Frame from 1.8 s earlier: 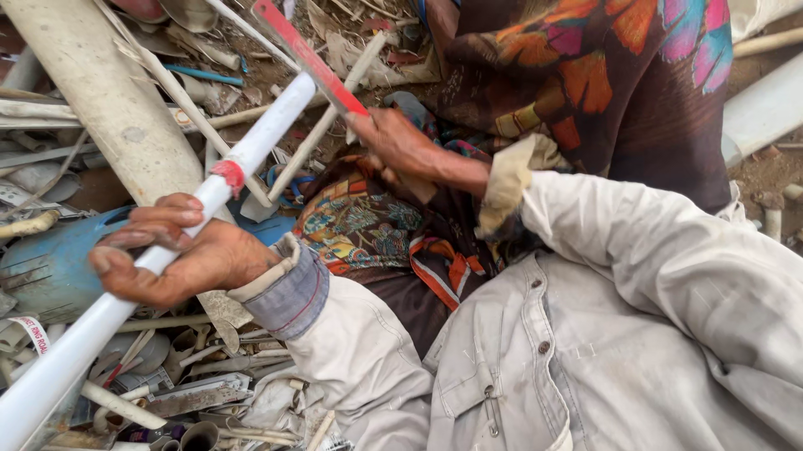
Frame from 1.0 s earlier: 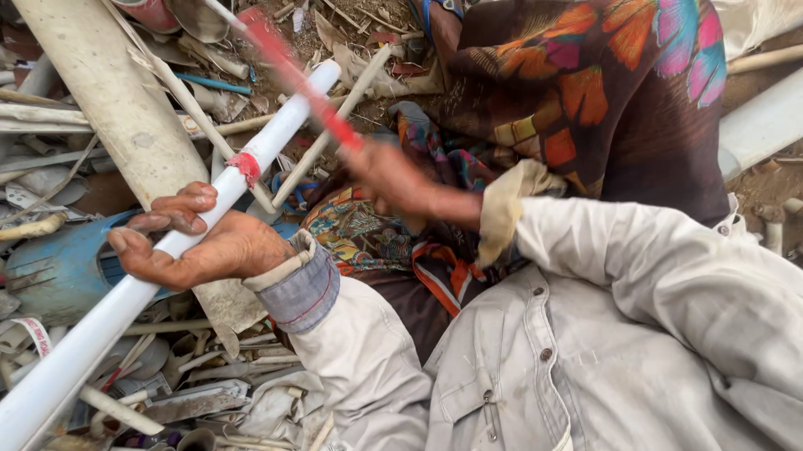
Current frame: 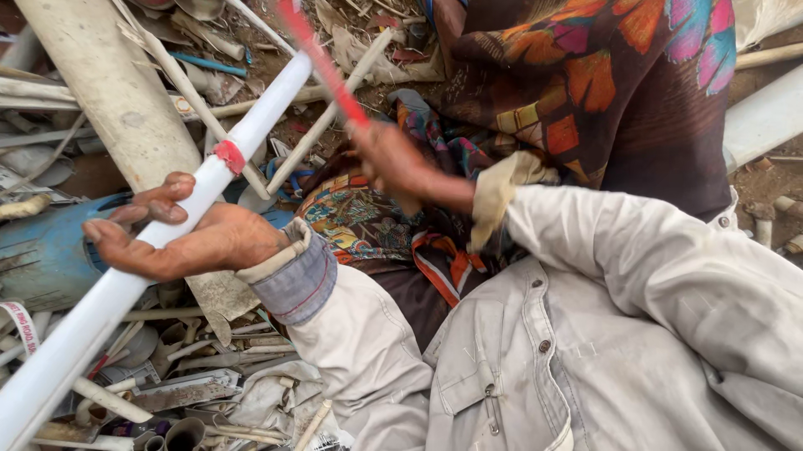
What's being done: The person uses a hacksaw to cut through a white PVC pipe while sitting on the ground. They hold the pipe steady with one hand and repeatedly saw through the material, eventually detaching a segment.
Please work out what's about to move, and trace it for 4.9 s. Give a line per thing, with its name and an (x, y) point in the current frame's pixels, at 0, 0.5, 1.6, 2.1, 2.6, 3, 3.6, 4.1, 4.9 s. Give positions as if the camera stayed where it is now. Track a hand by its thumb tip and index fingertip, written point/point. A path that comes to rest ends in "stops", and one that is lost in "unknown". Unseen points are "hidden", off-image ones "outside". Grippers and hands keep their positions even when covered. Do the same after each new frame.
white PVC pipe with red tape: (163, 234) (181, 214) (167, 241) (195, 188) (194, 212) (198, 193) (187, 194) (201, 166) (206, 179)
red hacksaw blade with wooden handle: (336, 88) (322, 86) (299, 129) (338, 78) (319, 102) (319, 96) (300, 136) (298, 135) (304, 164)
left hand: (92, 229)/(131, 216) (110, 208)/(141, 196) (166, 200)/(196, 203) (138, 180)/(182, 171) (223, 189)/(232, 171) (115, 192)/(157, 168) (118, 201)/(159, 167) (83, 198)/(82, 149) (76, 188)/(111, 151)
right hand: (343, 138)/(344, 151) (346, 130)/(348, 146) (328, 147)/(334, 175) (336, 159)/(341, 118) (340, 172)/(335, 136) (343, 162)/(350, 110) (345, 205)/(354, 186) (350, 196)/(365, 188) (364, 216)/(361, 198)

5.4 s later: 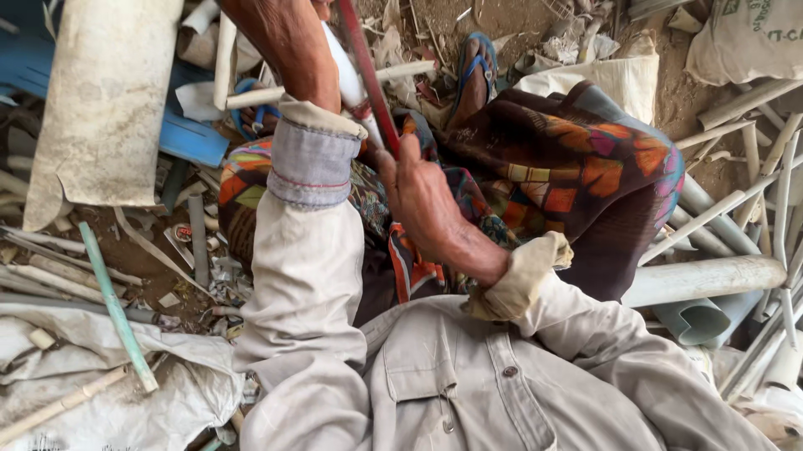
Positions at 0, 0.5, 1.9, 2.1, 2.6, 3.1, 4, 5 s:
white PVC pipe with red tape: (345, 75) (330, 71) (323, 64) (332, 69) (359, 60) (390, 13) (382, 2) (373, 22)
red hacksaw blade with wooden handle: (374, 94) (381, 125) (384, 143) (371, 97) (402, 75) (440, 28) (433, 22) (418, 37)
left hand: outside outside outside outside outside (425, 77)/(396, 76) (372, 66)/(369, 58) (359, 81)/(354, 75)
right hand: (387, 170)/(406, 171) (392, 194)/(414, 192) (393, 206)/(416, 205) (392, 163)/(408, 160) (401, 158)/(384, 118) (425, 104)/(413, 59) (411, 100)/(402, 47) (385, 103)/(397, 50)

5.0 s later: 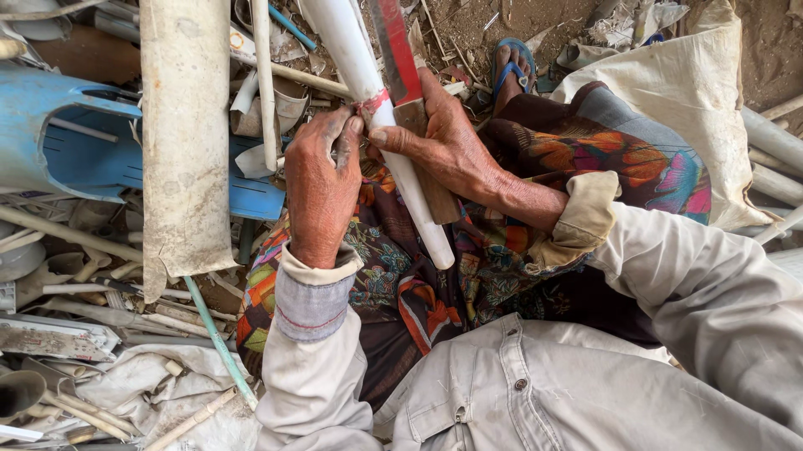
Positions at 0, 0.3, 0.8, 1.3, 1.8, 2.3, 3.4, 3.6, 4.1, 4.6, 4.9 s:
white PVC pipe with red tape: (355, 63) (351, 63) (343, 66) (344, 83) (369, 101) (379, 116) (624, 47) (624, 30) (636, 20) (656, 2) outside
red hacksaw blade with wooden handle: (400, 65) (397, 68) (389, 76) (384, 87) (405, 106) (407, 114) (708, 118) (710, 93) outside outside outside
left hand: (354, 120)/(351, 113) (353, 117)/(351, 113) (346, 129)/(346, 127) (365, 122)/(358, 122) (379, 137)/(370, 145) (370, 140)/(367, 88) (524, 74)/(527, 15) (529, 70)/(532, 6) (564, 63)/outside (575, 42)/outside (582, 36)/outside
right hand: (379, 139)/(386, 79) (375, 141)/(388, 79) (380, 135)/(372, 97) (384, 137)/(377, 117) (393, 159)/(392, 150) (408, 170)/(415, 149) (724, 56)/(733, 10) (709, 43)/(715, 5) (752, 22)/outside outside outside

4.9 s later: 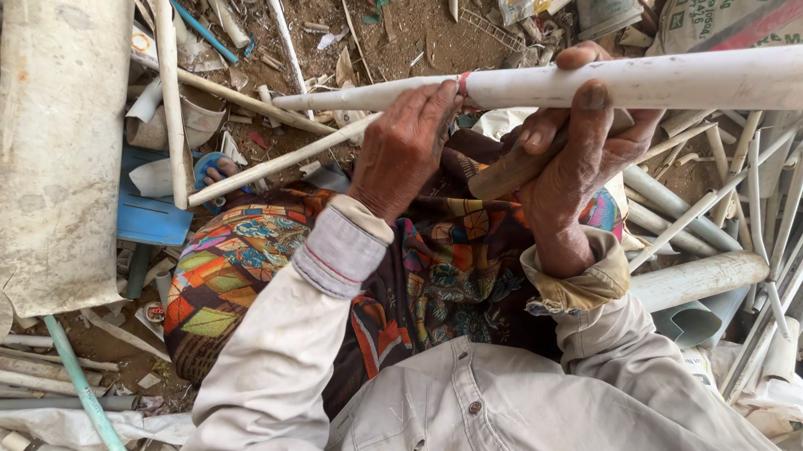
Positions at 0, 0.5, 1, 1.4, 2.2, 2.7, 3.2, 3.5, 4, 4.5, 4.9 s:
white PVC pipe with red tape: (508, 88) (506, 92) (495, 106) (497, 89) (501, 97) (499, 100) (499, 102) (500, 111) (499, 112) (498, 112) (493, 105)
red hacksaw blade with wooden handle: (709, 44) (704, 48) (672, 57) (690, 42) (680, 58) (676, 62) (678, 65) (675, 75) (676, 74) (682, 80) (670, 68)
left hand: (458, 111)/(450, 80) (457, 107)/(448, 74) (446, 127)/(441, 79) (452, 103)/(455, 68) (445, 110)/(446, 70) (444, 110)/(447, 71) (448, 129)/(443, 74) (448, 132)/(448, 81) (444, 121)/(444, 83) (445, 109)/(447, 78) (439, 124)/(445, 87)
right hand: (601, 90)/(611, 71) (596, 90)/(617, 70) (565, 123)/(602, 75) (581, 97)/(590, 68) (579, 102)/(577, 80) (571, 112)/(580, 83) (571, 112)/(590, 81) (569, 128)/(603, 91) (571, 126)/(598, 91) (571, 125)/(589, 97) (567, 117)/(577, 85)

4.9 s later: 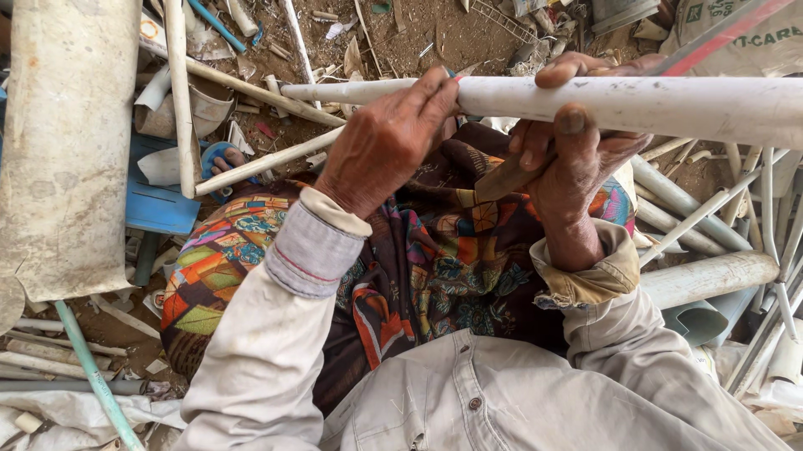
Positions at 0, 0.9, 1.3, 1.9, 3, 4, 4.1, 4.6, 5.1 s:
white PVC pipe with red tape: (502, 96) (480, 120) (507, 53) outside outside (449, 9) (453, 16) (452, 16) (402, 39)
red hacksaw blade with wooden handle: (688, 59) (668, 88) (597, 97) (497, 73) (479, 53) (505, 85) (501, 90) (498, 99) (471, 124)
left hand: (445, 116)/(452, 77) (353, 28)/(350, 18) (437, 97)/(424, 34) (393, 48)/outside (366, 18)/outside (415, 45)/outside (410, 42)/outside (413, 57)/(404, 1) (395, 72)/(389, 27)
right hand: (578, 109)/(589, 77) (542, 125)/(547, 91) (621, 49)/(632, 32) outside outside outside/(517, 1) outside/(516, 7) outside/(514, 6) (464, 44)/(461, 27)

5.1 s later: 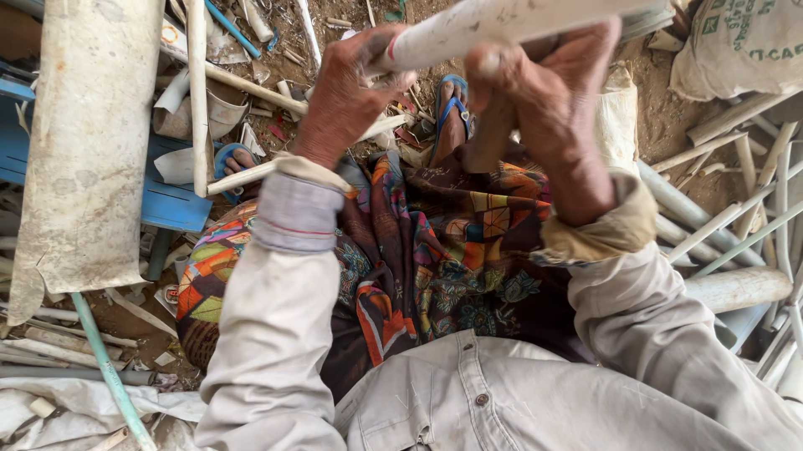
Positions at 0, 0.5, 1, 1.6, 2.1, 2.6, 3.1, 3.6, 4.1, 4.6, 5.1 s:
white PVC pipe with red tape: (427, 41) (438, 15) (449, 13) (472, 91) (215, 192) (217, 241) (176, 232) (173, 230) (178, 216) (226, 216) (243, 229)
red hacksaw blade with wooden handle: (492, 119) (505, 89) (525, 60) (625, 23) (327, 121) (266, 202) (198, 236) (238, 178) (234, 159) (292, 158) (270, 154)
left hand: (419, 75)/(414, 32) (429, 53)/outside (445, 56)/outside (461, 121)/(434, 78) (153, 186)/(141, 180) (40, 330)/(79, 266) outside outside outside/(10, 286) (149, 384)/(176, 288) (183, 403)/(195, 335)
right hand: (486, 41)/(484, 27) (497, 0)/(504, 3) outside (518, 87)/(512, 71) (349, 196)/(352, 186) (291, 246)/(303, 240) (264, 264)/(277, 248) (278, 234)/(279, 210) (233, 225)/(238, 227) (268, 210)/(261, 218) (277, 225)/(271, 231)

